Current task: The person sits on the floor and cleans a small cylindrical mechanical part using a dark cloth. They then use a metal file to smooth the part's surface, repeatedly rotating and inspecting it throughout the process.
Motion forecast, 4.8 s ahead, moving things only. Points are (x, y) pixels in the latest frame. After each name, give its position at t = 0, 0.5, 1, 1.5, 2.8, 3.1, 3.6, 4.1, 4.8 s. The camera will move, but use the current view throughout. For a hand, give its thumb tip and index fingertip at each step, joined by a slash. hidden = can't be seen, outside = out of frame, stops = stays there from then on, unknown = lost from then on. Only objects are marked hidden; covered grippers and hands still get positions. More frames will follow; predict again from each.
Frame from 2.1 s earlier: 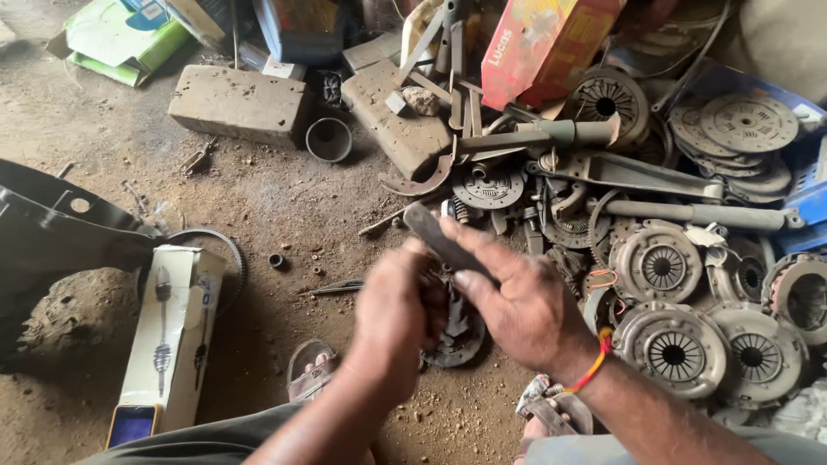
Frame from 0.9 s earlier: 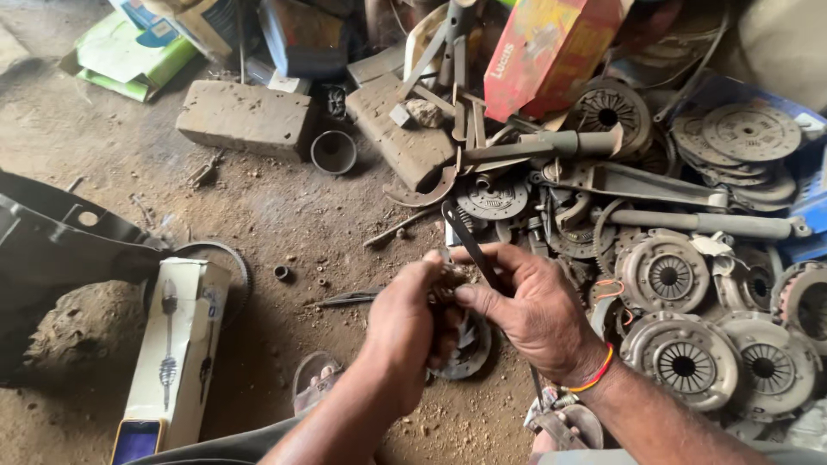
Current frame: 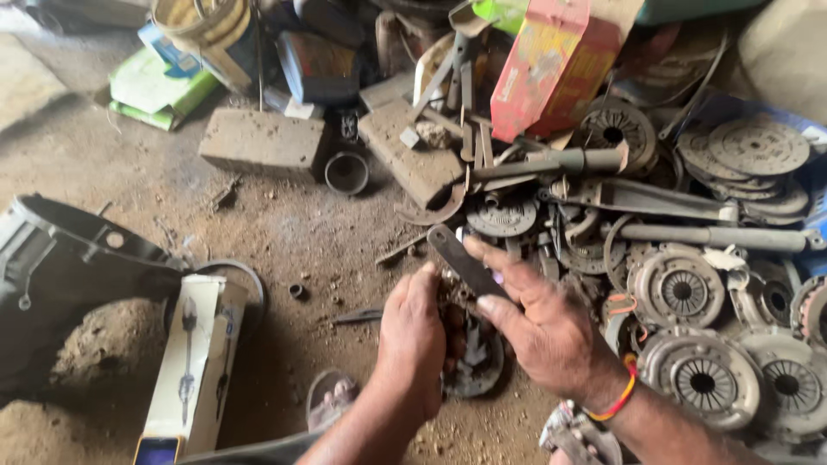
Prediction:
flat dark metal file blade: (481, 279) (474, 283) (459, 317) (503, 280) (482, 279) (481, 284) (480, 279) (503, 282) (516, 294)
small cylindrical brass valve with spring: (446, 279) (442, 284) (418, 264) (457, 291) (464, 294) (453, 290) stops
left hand: (424, 263)/(447, 285) (427, 260)/(444, 289) (394, 246)/(417, 267) (438, 269)/(458, 293) (451, 284)/(478, 299) (435, 272)/(457, 291) (445, 276)/(459, 301) (440, 276)/(459, 303) (439, 279)/(455, 298)
right hand: (483, 300)/(466, 236) (479, 307)/(464, 253) (472, 325)/(457, 278) (499, 292)/(483, 242) (496, 298)/(478, 243) (491, 300)/(473, 243) (488, 296)/(471, 243) (488, 294)/(476, 263) (507, 281)/(487, 244)

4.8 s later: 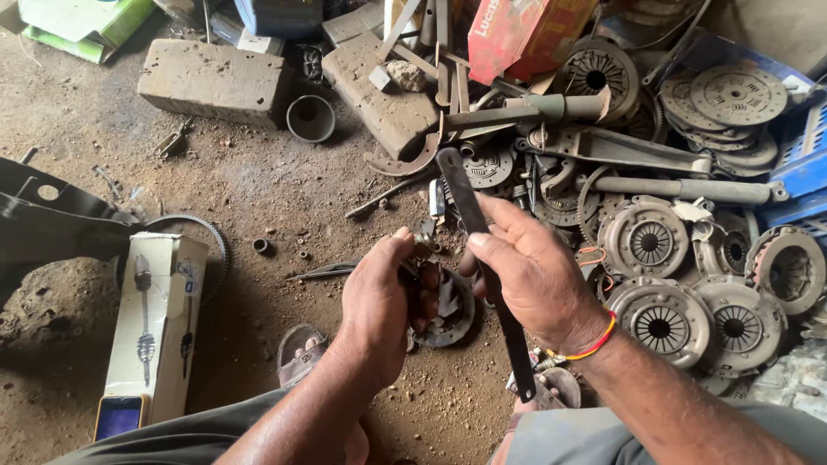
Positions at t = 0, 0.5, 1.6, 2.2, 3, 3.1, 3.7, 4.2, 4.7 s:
flat dark metal file blade: (482, 252) (450, 245) (440, 267) (463, 246) (452, 245) (449, 249) (443, 243) (474, 234) (461, 253)
small cylindrical brass valve with spring: (419, 252) (427, 257) (380, 232) (412, 248) (425, 259) (422, 258) (421, 251) (411, 261) (417, 265)
left hand: (401, 236)/(419, 256) (411, 234)/(431, 248) (361, 212)/(380, 237) (397, 235)/(414, 244) (417, 234)/(426, 253) (404, 237)/(414, 250) (403, 240)/(409, 251) (386, 226)/(416, 249) (394, 236)/(417, 257)
right hand: (473, 238)/(453, 198) (457, 262)/(437, 196) (452, 283)/(428, 220) (472, 265)/(449, 199) (459, 266)/(439, 200) (459, 272)/(442, 209) (453, 261)/(437, 201) (471, 245)/(460, 197) (436, 269)/(453, 251)

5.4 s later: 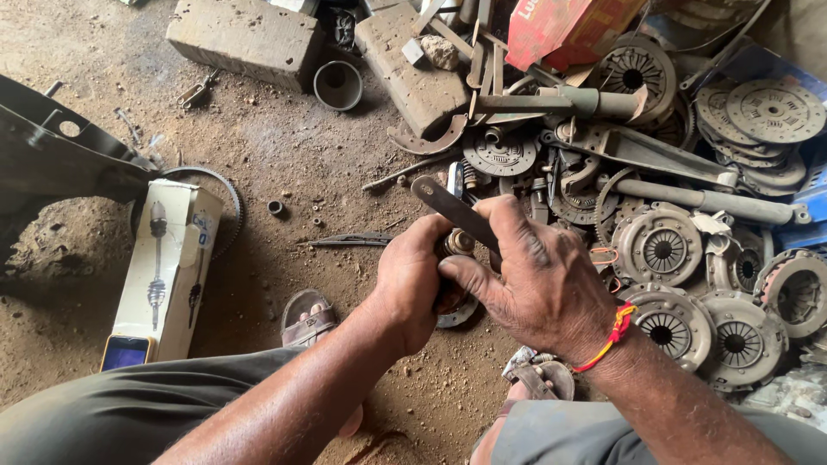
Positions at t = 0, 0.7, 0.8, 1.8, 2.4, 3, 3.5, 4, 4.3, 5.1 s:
flat dark metal file blade: (476, 226) (468, 224) (464, 225) (440, 238) (472, 219) (454, 234) (552, 216) (501, 240) (499, 241) (502, 227)
small cylindrical brass valve with spring: (457, 244) (456, 241) (451, 239) (442, 236) (455, 243) (447, 236) (447, 245) (435, 243) (435, 243) (451, 257)
left hand: (440, 217)/(468, 226) (437, 218)/(457, 234) (439, 213)/(457, 236) (423, 213)/(435, 240) (440, 216)/(461, 232) (432, 216)/(456, 228) (432, 189)/(465, 228) (431, 204)/(451, 230) (429, 208)/(451, 225) (420, 184)/(466, 242)
right hand: (447, 263)/(476, 207) (443, 254)/(488, 234) (443, 253)/(486, 236) (432, 254)/(473, 246) (445, 262)/(489, 228) (443, 251)/(480, 246) (514, 225)/(513, 220) (476, 242)/(482, 191) (478, 249)/(477, 210) (509, 232)/(501, 218)

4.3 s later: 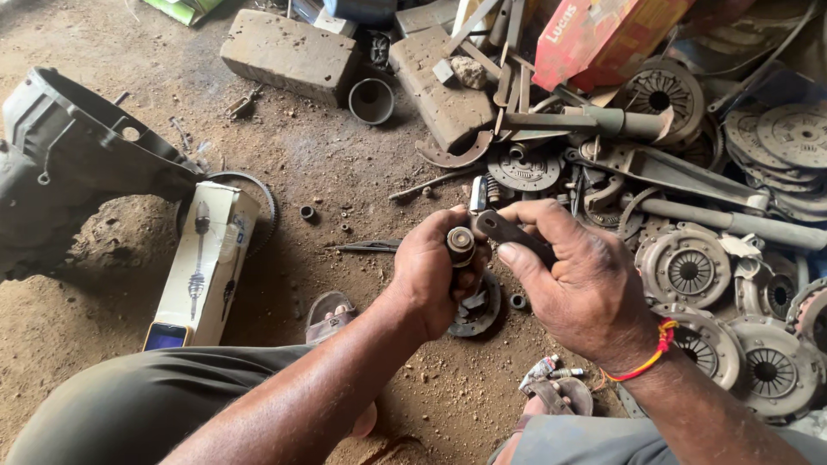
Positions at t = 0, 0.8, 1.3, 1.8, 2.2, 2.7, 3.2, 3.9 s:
flat dark metal file blade: (522, 240) (525, 228) (513, 239) (573, 221) (588, 216) (584, 216) stops
small cylindrical brass valve with spring: (460, 244) (475, 257) (475, 242) (521, 212) (522, 205) (525, 205) (522, 206) (517, 205)
left hand: (456, 212)/(476, 228) (449, 189)/(490, 245) (452, 179)/(499, 226) (490, 203)/(508, 212) (506, 221)/(514, 191) (507, 222)/(508, 190) (506, 220)/(506, 192) (500, 218)/(505, 196)
right hand: (502, 247)/(503, 211) (531, 232)/(524, 219) (484, 260)/(487, 219) (526, 238)/(527, 198) (538, 225)/(536, 190) (536, 219)/(530, 195) stops

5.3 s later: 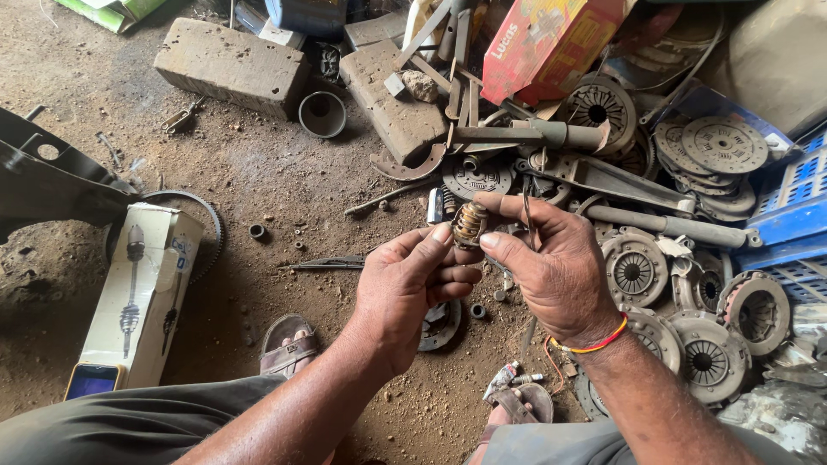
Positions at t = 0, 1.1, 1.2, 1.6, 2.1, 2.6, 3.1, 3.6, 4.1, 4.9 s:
flat dark metal file blade: (532, 240) (534, 245) (533, 245) (529, 245) (533, 291) (532, 293) (532, 296) (531, 298) (530, 301) (532, 326)
small cylindrical brass valve with spring: (469, 226) (469, 225) (468, 225) (466, 227) (469, 224) (468, 225) (466, 225) (468, 226) (468, 227) (445, 235)
left hand: (440, 225)/(464, 237) (445, 225)/(457, 241) (444, 224)/(455, 241) (446, 227)/(447, 236) (436, 236)/(446, 220) (447, 234)/(450, 228) (444, 232)/(447, 230) (449, 236)/(451, 230) (453, 237)/(454, 232) (449, 254)/(449, 210)
right hand: (490, 239)/(477, 207) (489, 236)/(474, 208) (489, 237)/(474, 209) (488, 239)/(471, 213) (499, 220)/(489, 214) (498, 221)/(487, 216) (493, 225)/(482, 214) (495, 223)/(483, 213) (496, 224)/(480, 220) (546, 197)/(488, 218)

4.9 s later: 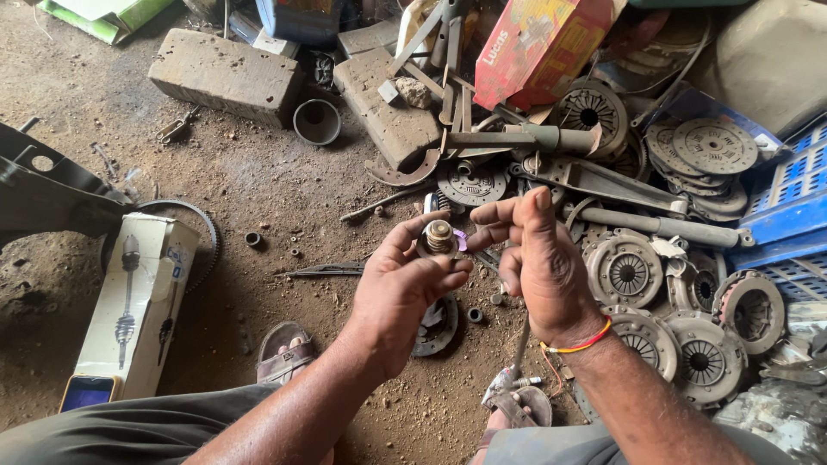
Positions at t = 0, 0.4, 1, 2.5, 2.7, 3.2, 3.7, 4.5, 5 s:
flat dark metal file blade: (525, 329) (466, 224) (487, 240) (477, 247) (592, 268) (590, 263) (592, 266) (483, 240) (474, 236)
small cylindrical brass valve with spring: (438, 240) (438, 254) (448, 250) (453, 246) stops
left hand: (442, 259)/(442, 215) (465, 265)/(453, 248) (467, 262)/(461, 235) (455, 278)/(458, 240) (450, 272)/(457, 236) (453, 270)/(455, 237) (451, 269)/(452, 232) (455, 272)/(454, 233) (452, 274)/(451, 244)
right hand: (536, 201)/(481, 222) (467, 229)/(467, 230) (444, 273)/(481, 242) (446, 249)/(477, 244) (443, 254)/(468, 237) (441, 250)/(480, 250) (439, 252)/(479, 251) (446, 251)/(496, 241) (442, 254)/(491, 245)

